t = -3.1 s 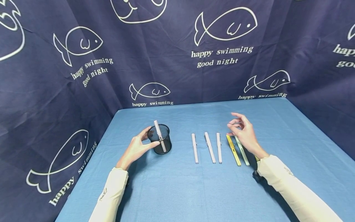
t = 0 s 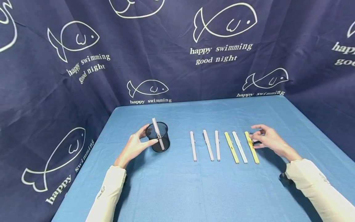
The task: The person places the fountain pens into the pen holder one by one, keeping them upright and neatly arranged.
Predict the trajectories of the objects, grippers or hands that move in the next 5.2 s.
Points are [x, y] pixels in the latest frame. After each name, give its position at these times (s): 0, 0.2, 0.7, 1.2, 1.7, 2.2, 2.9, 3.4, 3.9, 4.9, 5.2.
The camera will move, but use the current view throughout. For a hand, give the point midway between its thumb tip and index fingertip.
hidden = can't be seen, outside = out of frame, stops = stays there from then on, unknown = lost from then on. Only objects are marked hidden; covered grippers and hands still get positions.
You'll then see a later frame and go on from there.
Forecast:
yellow fountain pen: [252, 147] [252, 147] [252, 147] [252, 147] [252, 147] [252, 147] [252, 147] [253, 147] [251, 144] [246, 137] [245, 135]
right hand: [255, 132] [255, 132] [255, 133] [254, 135] [254, 135] [254, 138] [254, 138] [255, 137] [253, 133] [249, 126] [248, 125]

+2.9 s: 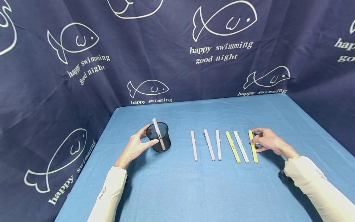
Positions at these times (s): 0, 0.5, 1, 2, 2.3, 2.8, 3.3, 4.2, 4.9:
yellow fountain pen: [253, 147] [253, 147] [252, 143] [247, 136] [245, 135] [243, 133] [240, 132] [232, 130] [226, 129]
right hand: [256, 137] [256, 136] [254, 132] [250, 125] [249, 124] [247, 123] [244, 121] [237, 119] [231, 118]

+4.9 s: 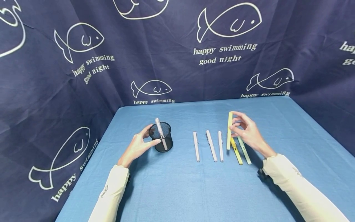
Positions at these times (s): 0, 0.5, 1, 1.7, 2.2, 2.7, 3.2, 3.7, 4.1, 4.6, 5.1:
yellow fountain pen: [229, 131] [226, 131] [223, 130] [215, 130] [210, 129] [204, 129] [201, 129] [197, 129] [195, 129] [190, 129] [185, 129]
right hand: [234, 120] [230, 120] [227, 119] [220, 119] [213, 118] [209, 118] [205, 118] [201, 118] [198, 118] [193, 118] [188, 118]

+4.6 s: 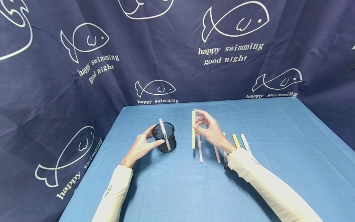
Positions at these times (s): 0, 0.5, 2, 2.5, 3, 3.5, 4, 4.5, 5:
yellow fountain pen: [194, 129] [189, 130] [179, 125] [176, 121] [175, 120] [172, 119] [171, 118] [171, 119] [167, 136]
right hand: [197, 118] [192, 118] [183, 114] [180, 110] [178, 108] [176, 107] [175, 106] [175, 109] [174, 111]

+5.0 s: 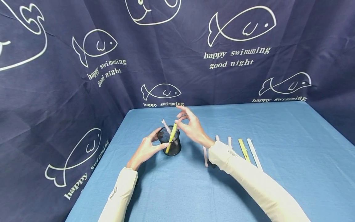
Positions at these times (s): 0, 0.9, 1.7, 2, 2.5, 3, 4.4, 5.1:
right hand: [179, 114] [191, 115] [200, 117] [202, 118] [208, 118] [214, 120] [230, 121] [235, 121]

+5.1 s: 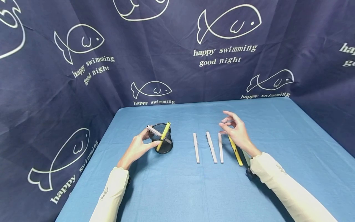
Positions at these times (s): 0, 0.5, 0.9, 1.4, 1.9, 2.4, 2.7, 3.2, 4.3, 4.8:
white fountain pen: [247, 158] [247, 158] [247, 158] [247, 158] [247, 158] [247, 158] [247, 158] [247, 158] [247, 158] [247, 147]
right hand: [225, 118] [230, 119] [232, 119] [237, 121] [241, 124] [244, 125] [246, 127] [248, 131] [248, 138] [246, 139]

